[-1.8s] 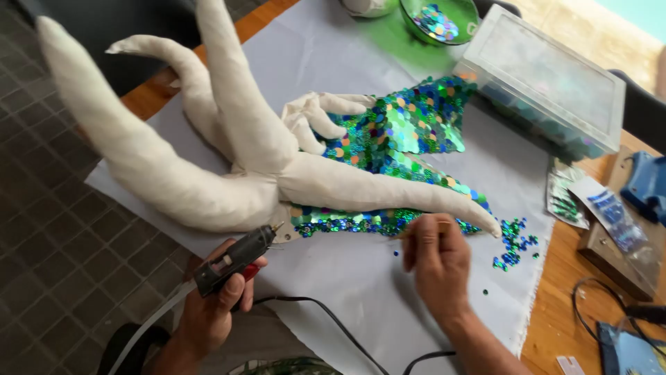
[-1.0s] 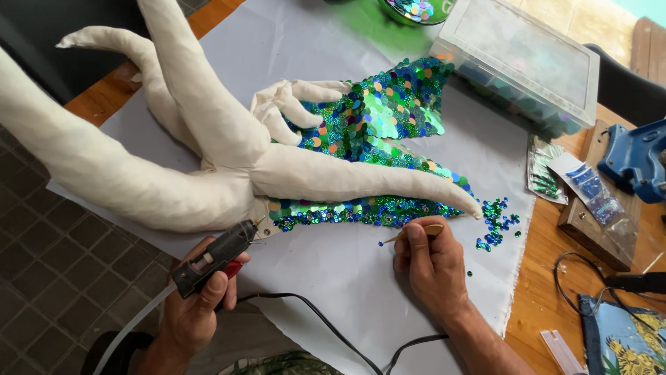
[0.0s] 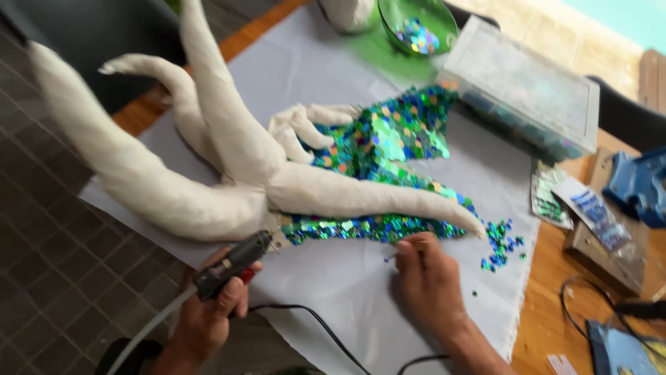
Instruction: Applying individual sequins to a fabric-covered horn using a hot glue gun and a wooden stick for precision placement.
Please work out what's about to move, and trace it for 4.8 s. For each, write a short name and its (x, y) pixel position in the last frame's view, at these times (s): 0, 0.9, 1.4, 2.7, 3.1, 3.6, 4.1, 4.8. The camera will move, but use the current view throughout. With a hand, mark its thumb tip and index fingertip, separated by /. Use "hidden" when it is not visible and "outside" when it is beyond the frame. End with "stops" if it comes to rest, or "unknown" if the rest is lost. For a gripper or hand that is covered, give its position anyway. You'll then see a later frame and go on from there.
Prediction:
thin wooden stick: (415, 245) (328, 226) (314, 228) (457, 253) (534, 288) (516, 303) (516, 301) (326, 239)
left hand: (234, 281)/(245, 254) (232, 275)/(257, 266) (229, 277)/(258, 267) (232, 277)/(259, 268) (231, 278)/(254, 265) (228, 276)/(248, 262) (231, 277)/(252, 263) (236, 276)/(257, 264)
right hand: (405, 246)/(403, 247) (318, 225)/(311, 229) (305, 227)/(297, 231) (451, 253)/(459, 252) (511, 273)/(518, 271) (492, 294)/(499, 299) (492, 291)/(494, 293) (305, 240)/(308, 244)

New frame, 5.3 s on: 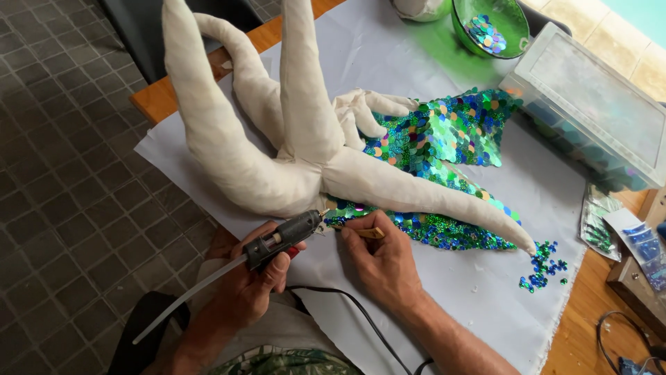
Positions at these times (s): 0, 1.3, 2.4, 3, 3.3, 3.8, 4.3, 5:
black hot glue gun: (282, 239) (294, 239) (293, 236) (276, 237) (271, 239) (266, 248) stops
thin wooden stick: (364, 232) (387, 238) (373, 236) (361, 235) (368, 235) (496, 271) (570, 308) (553, 302)
left hand: (281, 254)/(290, 234) (300, 250)/(292, 250) (301, 248)/(289, 246) (279, 251)/(287, 260) (273, 252)/(284, 262) (269, 265)/(269, 239) (278, 256)/(289, 261) (273, 258)/(284, 250)
right hand: (346, 231)/(348, 235) (366, 235)/(370, 238) (353, 234)/(356, 236) (341, 234)/(343, 237) (347, 233)/(351, 236) (469, 260)/(478, 261) (550, 293)/(547, 295) (535, 292)/(532, 288)

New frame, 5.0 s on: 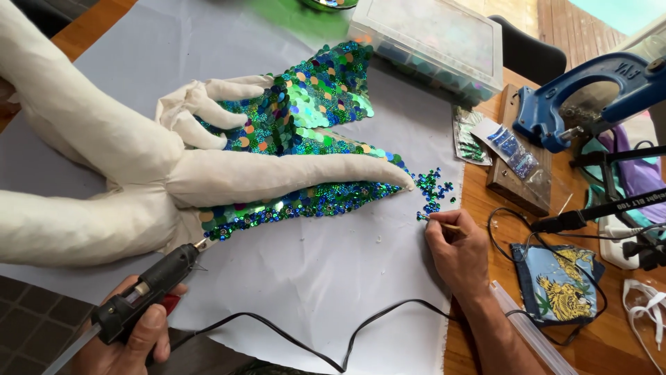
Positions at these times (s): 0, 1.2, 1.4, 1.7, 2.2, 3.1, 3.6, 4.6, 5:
black hot glue gun: (147, 292) (173, 261) (178, 260) (176, 257) (153, 271) (142, 283) (143, 284) (138, 288) (147, 295)
thin wooden stick: (447, 226) (294, 220) (298, 222) (295, 221) (250, 236) (243, 236) (242, 238) (261, 246) (291, 287)
left hand: (156, 302)/(174, 285) (182, 273)/(177, 268) (188, 271)/(172, 270) (188, 269)/(169, 270) (160, 286)/(158, 299) (145, 300)/(174, 304) (147, 300)/(172, 308) (140, 305)/(158, 304) (145, 304)/(172, 304)
right hand: (432, 223)/(430, 220) (272, 223)/(271, 225) (277, 226)/(275, 228) (275, 225)/(273, 227) (232, 244)/(229, 243) (227, 242)/(226, 242) (224, 245)/(218, 242) (245, 257)/(238, 262) (268, 294)/(279, 296)

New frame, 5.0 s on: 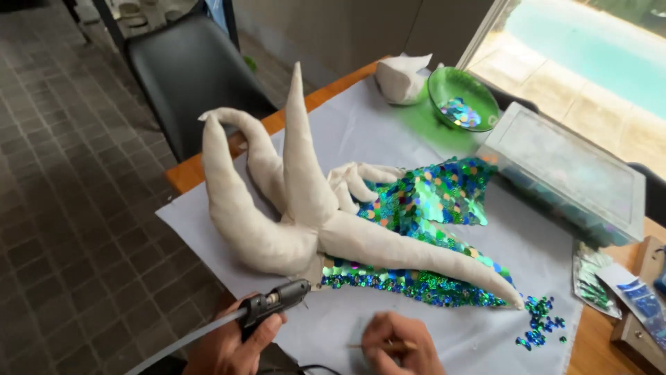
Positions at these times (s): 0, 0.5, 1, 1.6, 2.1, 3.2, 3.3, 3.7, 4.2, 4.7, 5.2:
black hot glue gun: (275, 303) (282, 301) (277, 304) (268, 313) (266, 319) (261, 318) (262, 318) (261, 317) (259, 314) (264, 323) (274, 318)
thin wooden stick: (388, 347) (424, 325) (347, 285) (359, 302) (350, 290) (335, 282) (339, 278) (346, 279) (374, 321) (351, 299) (488, 300)
left hand: (275, 309)/(285, 319) (280, 313)/(290, 326) (276, 317)/(289, 325) (269, 330)/(275, 328) (262, 339)/(266, 305) (256, 339)/(264, 309) (261, 336)/(269, 330) (256, 340)/(257, 300) (254, 337)/(252, 300) (268, 340)/(279, 344) (277, 323)/(289, 340)
right hand: (367, 345)/(375, 351) (394, 320)/(399, 330) (344, 307)/(337, 299) (355, 296)/(350, 302) (347, 295)/(343, 290) (350, 282)/(341, 275) (357, 279)/(347, 273) (369, 288)/(359, 279) (389, 322)/(372, 314) (366, 302)/(358, 280) (480, 310)/(482, 308)

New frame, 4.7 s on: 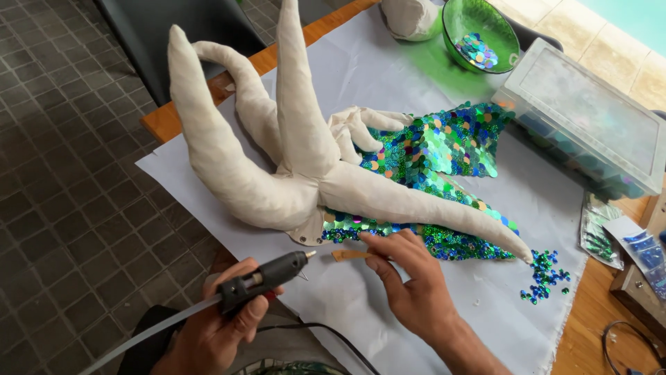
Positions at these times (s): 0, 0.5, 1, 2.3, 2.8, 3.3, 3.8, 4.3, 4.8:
black hot glue gun: (261, 280) (272, 275) (298, 246) (227, 267) (233, 272) (239, 276) stops
thin wooden stick: (353, 255) (497, 254) (526, 299) (603, 303) (578, 298) (586, 304) (407, 263) (359, 248) (363, 249)
small blue sequin: hidden hidden hidden hidden hidden hidden (365, 252) (325, 243) hidden
left hand: (266, 298)/(278, 300) (275, 280)/(289, 296) (306, 257)/(293, 260) (217, 278)/(240, 240) unknown
right hand: (370, 258)/(360, 236) (487, 265)/(490, 263) (519, 305)/(524, 311) (582, 292)/(579, 290) (556, 292)/(551, 287) (560, 293)/(553, 289) (390, 264)/(384, 255) (346, 249)/(339, 246) (343, 247)/(337, 250)

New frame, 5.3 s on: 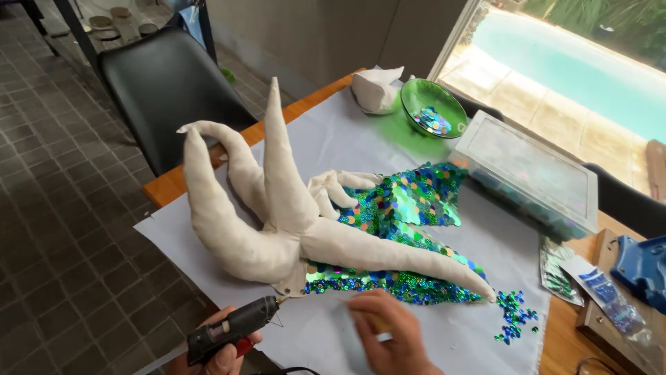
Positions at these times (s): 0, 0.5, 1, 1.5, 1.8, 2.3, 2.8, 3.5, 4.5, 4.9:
black hot glue gun: (233, 328) (224, 334) (227, 334) (232, 337) (264, 321) (283, 312) (291, 307) (266, 310) (248, 327) (247, 329)
thin wooden stick: (383, 336) (550, 349) (541, 342) (548, 345) (480, 336) (369, 299) (372, 300) (352, 303) (342, 300) (360, 298)
small green sequin: hidden hidden (502, 335) (502, 337) (427, 334) (333, 305) (336, 306) hidden hidden hidden
left hand: (226, 345)/(226, 310) (225, 347)/(235, 319) (232, 347)/(250, 332) (237, 350)/(252, 335) (265, 336)/(278, 341) (289, 322)/(280, 328) (299, 319)/(285, 326) (270, 323)/(271, 328) (250, 344)/(261, 338) (246, 344)/(259, 336)
right hand: (357, 312)/(351, 307) (529, 335)/(524, 335) (523, 337)/(516, 335) (521, 335)/(516, 338) (461, 333)/(459, 336) (354, 297)/(354, 302) (355, 300)/(354, 305) (335, 305)/(329, 298) (327, 302)/(321, 298) (345, 301)/(337, 301)

